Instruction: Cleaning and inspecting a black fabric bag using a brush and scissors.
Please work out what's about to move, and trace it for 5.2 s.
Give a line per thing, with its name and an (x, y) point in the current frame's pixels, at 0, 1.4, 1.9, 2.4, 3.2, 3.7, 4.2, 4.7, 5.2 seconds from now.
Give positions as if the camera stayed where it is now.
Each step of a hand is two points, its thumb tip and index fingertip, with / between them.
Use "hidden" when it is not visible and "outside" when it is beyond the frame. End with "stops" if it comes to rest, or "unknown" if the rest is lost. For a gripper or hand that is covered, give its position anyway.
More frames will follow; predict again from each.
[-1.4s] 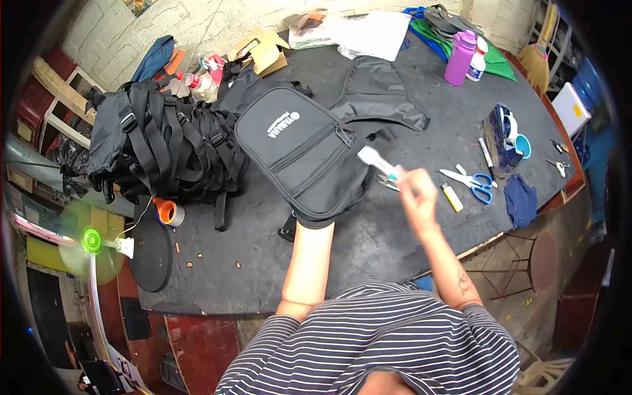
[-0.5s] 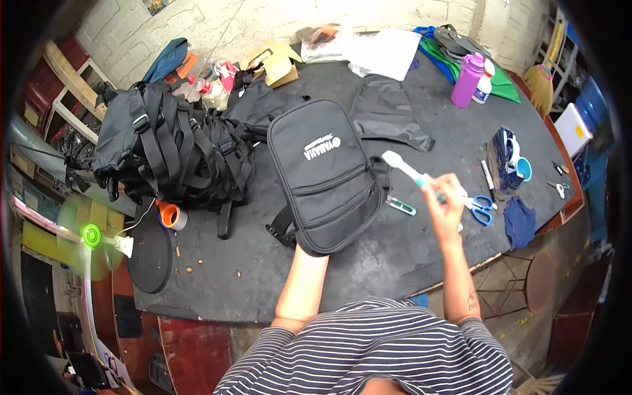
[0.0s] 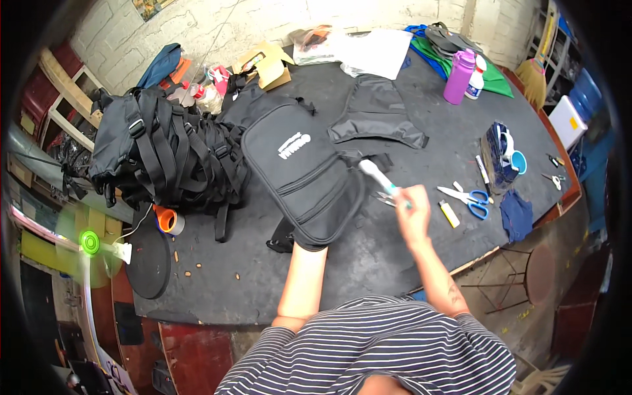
black Yamaha fabric bag: hidden hidden hidden (307, 179) (327, 161) (334, 159) stops
white and teal toothbrush: (385, 183) (437, 147) (435, 181) stops
green thread snips: (387, 199) (387, 199) (387, 199) (387, 199) (387, 199) (387, 199) (387, 199) (396, 174) (391, 172)
right hand: (402, 195)/(403, 199) (439, 167)/(442, 166) (388, 211)/(370, 236) (346, 213)/(325, 228) (355, 191)/(341, 185) (389, 210)/(390, 202) (415, 194)/(417, 190) (381, 184)/(386, 179) (384, 185)/(390, 179)

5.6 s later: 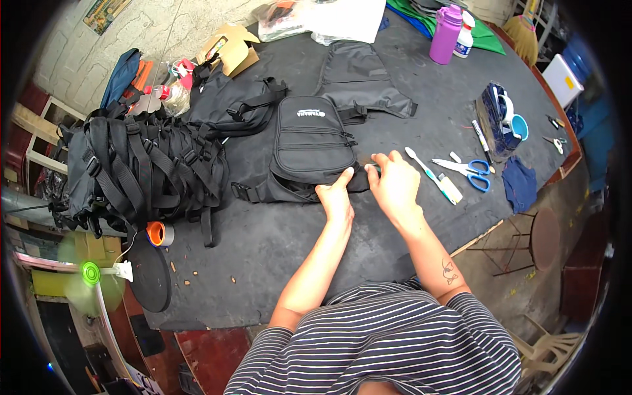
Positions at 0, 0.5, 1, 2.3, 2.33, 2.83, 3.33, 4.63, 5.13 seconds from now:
black Yamaha fabric bag: (315, 143) (319, 144) (326, 145) (319, 152) (319, 152) (319, 152) (317, 151) (312, 164) (323, 173)
green thread snips: (373, 167) (390, 164) (423, 124) (377, 165) (378, 165) (372, 167) (375, 153) (437, 209) (437, 209)
right hand: (370, 168)/(377, 160) (370, 165)/(371, 155) (404, 129)/(401, 137) (381, 170)/(385, 161) (383, 167)/(387, 159) (378, 170)/(383, 162) (383, 151)/(387, 148) (386, 169)/(393, 145) (349, 162)/(363, 158)

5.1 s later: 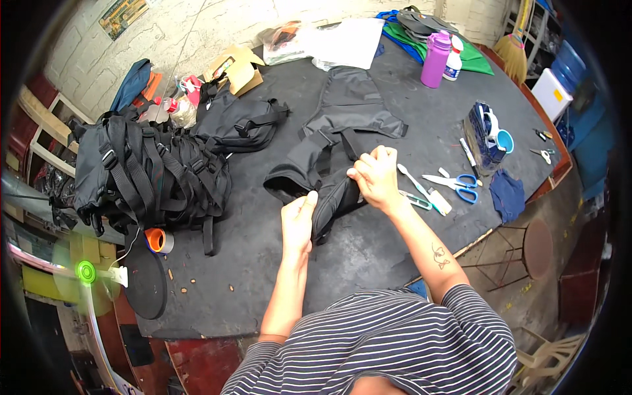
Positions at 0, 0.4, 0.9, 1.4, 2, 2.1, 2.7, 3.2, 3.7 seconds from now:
black Yamaha fabric bag: (324, 186) (340, 200) (322, 195) (313, 209) (294, 212) (303, 213) (309, 215) (335, 192) (322, 192)
left hand: (313, 192)/(313, 211) (291, 200)/(312, 189) (295, 191)/(316, 179) (290, 185)/(308, 170) (281, 191)/(292, 173) (286, 191)/(297, 173) (306, 195)/(311, 177) (310, 215)/(309, 197) (333, 220)/(333, 204)
right hand: (347, 176)/(360, 173) (375, 148)/(384, 154) (358, 116)/(351, 111) (363, 124)/(334, 138) (371, 153)/(342, 142) (367, 153)/(344, 145) (367, 151)/(346, 147) (391, 137)/(381, 135) (402, 150)/(403, 154)

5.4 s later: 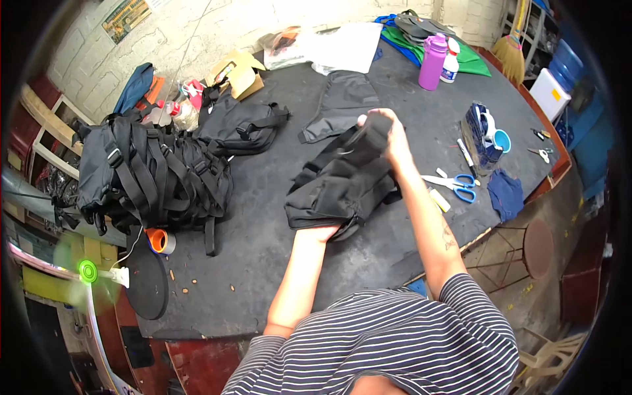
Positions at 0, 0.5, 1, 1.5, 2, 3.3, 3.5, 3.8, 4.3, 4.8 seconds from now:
black Yamaha fabric bag: (344, 184) (331, 182) (330, 170) (329, 189) (317, 183) (336, 179) (338, 195) (333, 192) (329, 195) (317, 191)
white and teal toothbrush: (415, 188) (415, 188) (412, 188) (411, 188) (410, 188) (360, 209) (363, 210) (372, 215) (363, 229) (365, 222)
left hand: (321, 196)/(327, 184) (311, 208)/(316, 177) (290, 178)/(315, 167) (306, 161)/(297, 163) (283, 143)/(270, 128) (298, 149)/(293, 145) (312, 157)/(321, 157) (304, 161)/(319, 152) (298, 173)/(317, 162) (293, 172)/(312, 162)
right hand: (363, 139)/(366, 129) (392, 161)/(388, 161) (345, 105)/(324, 110) (301, 135)/(321, 133) (426, 186)/(430, 186) (378, 221)/(373, 213) (366, 213)/(362, 207) (374, 222)/(375, 213) (369, 228)/(364, 226) (366, 227)/(370, 224)

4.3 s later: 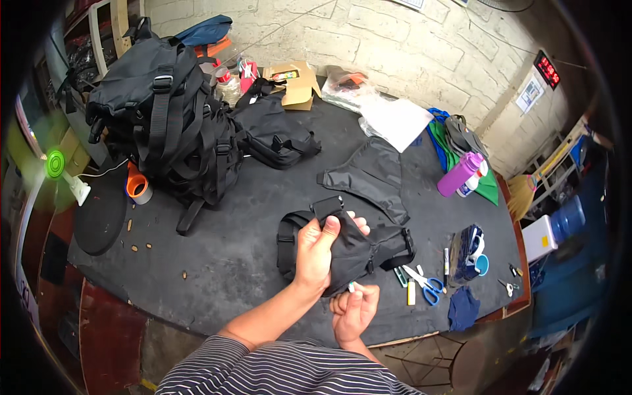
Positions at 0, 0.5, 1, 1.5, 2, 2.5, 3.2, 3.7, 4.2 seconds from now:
black Yamaha fabric bag: (348, 249) (343, 241) (344, 249) (320, 255) (324, 263) (320, 259) (317, 257) (319, 256) (339, 264)
white and teal toothbrush: (354, 289) (357, 285) (362, 275) (362, 282) (362, 291) (359, 285) (360, 291) (368, 286) (383, 289)
left hand: (334, 216)/(352, 216) (333, 214)/(351, 215) (349, 211)/(353, 209) (365, 222)/(364, 226) (377, 221)/(372, 236) (358, 205)/(359, 227) (356, 206)/(361, 228) (366, 218)/(368, 230) (372, 220)/(371, 230)
right hand: (358, 291)/(354, 288) (355, 289)/(359, 288) (356, 283)/(361, 281) (373, 280)/(366, 278) (354, 295)/(360, 294) (355, 292)/(360, 289) (354, 297)/(364, 294) (365, 283)/(369, 282) (374, 296)/(379, 294)

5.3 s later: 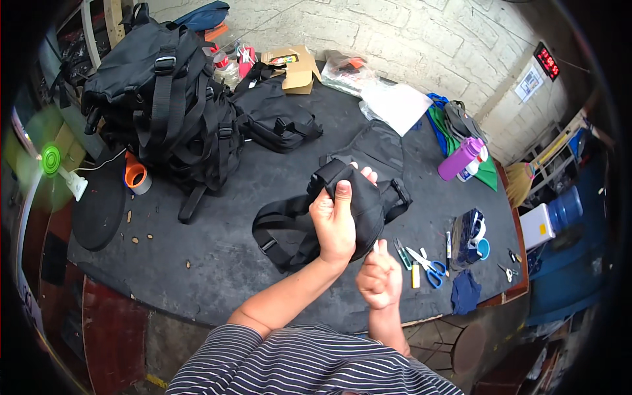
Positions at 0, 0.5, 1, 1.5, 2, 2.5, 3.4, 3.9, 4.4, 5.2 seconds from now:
black Yamaha fabric bag: (354, 215) (360, 225) (363, 216) (347, 208) (352, 240) (363, 237) (374, 221) (377, 222) (376, 224) (377, 241)
white and teal toothbrush: (377, 247) (387, 249) (383, 252) (398, 255) (412, 257) (418, 249) (383, 255) (379, 254) hidden hidden
left hand: (344, 181)/(356, 166) (375, 188)/(382, 187) (376, 182)/(383, 180) (463, 217)/(462, 191) (385, 172)/(366, 174) (394, 245)/(387, 193) (381, 175)/(393, 176) (372, 176)/(385, 171) (365, 182)/(379, 184) (412, 206)/(412, 206)
right hand: (387, 240)/(386, 253) (394, 245)/(394, 248) (395, 248)/(392, 248) (398, 243)/(400, 241) (408, 258)/(410, 259) (419, 251)/(421, 251) (386, 262)/(379, 258) (387, 261)/(375, 260) (378, 261)/(360, 265) (382, 269)/(376, 283)

